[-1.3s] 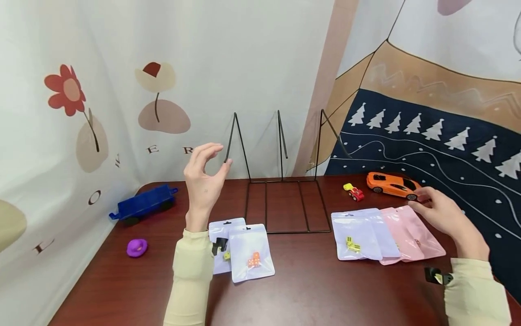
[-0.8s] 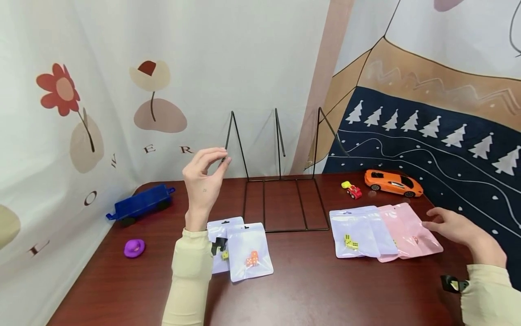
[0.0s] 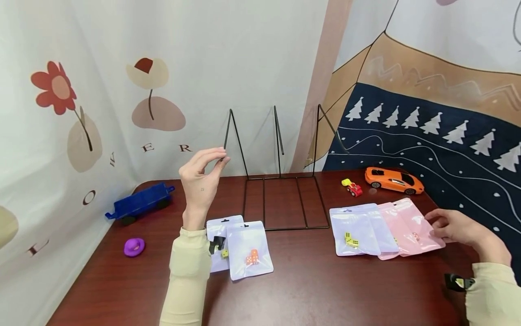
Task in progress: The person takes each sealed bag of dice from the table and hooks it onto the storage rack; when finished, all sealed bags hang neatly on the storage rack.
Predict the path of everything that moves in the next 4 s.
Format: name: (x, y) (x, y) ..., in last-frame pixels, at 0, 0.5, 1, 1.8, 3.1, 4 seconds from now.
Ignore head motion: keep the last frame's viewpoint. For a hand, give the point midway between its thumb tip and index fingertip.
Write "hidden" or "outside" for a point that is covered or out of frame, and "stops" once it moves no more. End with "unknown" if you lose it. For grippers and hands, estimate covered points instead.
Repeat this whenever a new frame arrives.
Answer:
pink bag with orange dice: (415, 226) (414, 223) (419, 210) (387, 179) (352, 181) (341, 173)
right hand: (424, 227) (428, 225) (435, 212) (410, 188) (370, 192) (360, 185)

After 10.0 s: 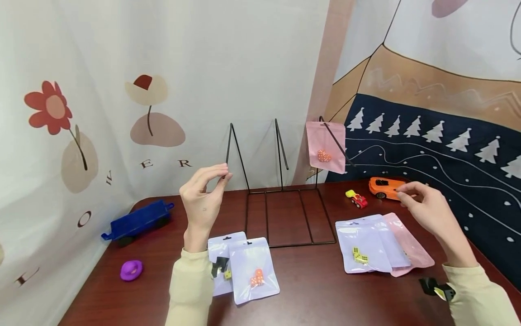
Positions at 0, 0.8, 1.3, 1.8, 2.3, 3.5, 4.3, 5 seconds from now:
pink bag with yellow dice: (406, 244) (406, 244) (406, 244) (405, 238) (409, 227) (387, 188) (368, 182) (346, 181)
right hand: (391, 192) (401, 228) (405, 238) (407, 243) (411, 231) (387, 204) (379, 207) (367, 201)

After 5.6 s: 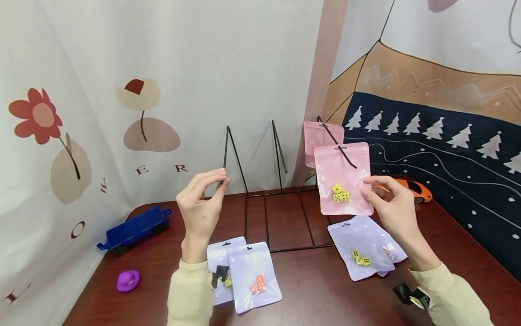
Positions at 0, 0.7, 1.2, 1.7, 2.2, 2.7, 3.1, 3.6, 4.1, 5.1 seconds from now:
pink bag with yellow dice: (344, 179) (338, 169) (335, 166) (328, 158) (325, 154) (321, 150) stops
right hand: (356, 186) (349, 176) (346, 172) (338, 164) (336, 159) (332, 154) (331, 154) (334, 156) (347, 156) (363, 197)

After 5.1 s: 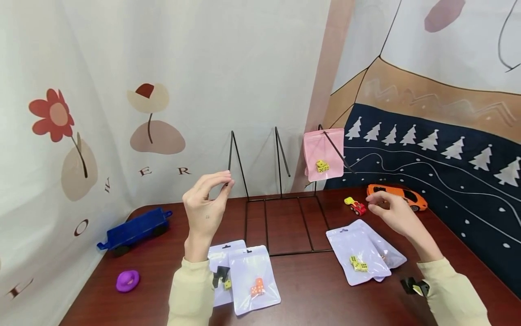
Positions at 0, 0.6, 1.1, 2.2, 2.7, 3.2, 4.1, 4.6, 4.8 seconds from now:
lavender bag with orange dice: (383, 248) (383, 248) (383, 248) (383, 245) (381, 232) (378, 219) (354, 214) (333, 209) (330, 206)
right hand: (361, 204) (376, 231) (382, 242) (382, 246) (390, 232) (390, 221) (366, 217) (346, 214) (344, 213)

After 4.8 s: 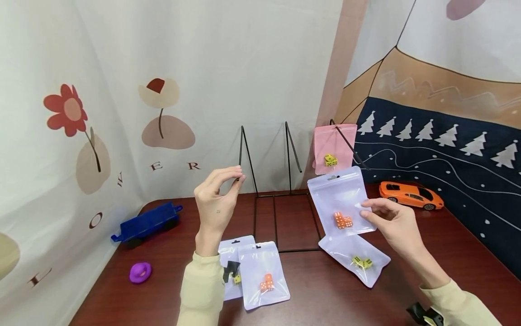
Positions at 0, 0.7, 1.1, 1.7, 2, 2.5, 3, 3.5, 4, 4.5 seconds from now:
lavender bag with orange dice: (342, 203) (327, 204) (317, 204) (307, 200) (304, 196) (302, 187) (302, 177) (301, 170) (298, 162) (294, 157)
right hand: (356, 210) (343, 211) (333, 211) (322, 206) (319, 203) (315, 194) (314, 183) (312, 177) (308, 168) (302, 163)

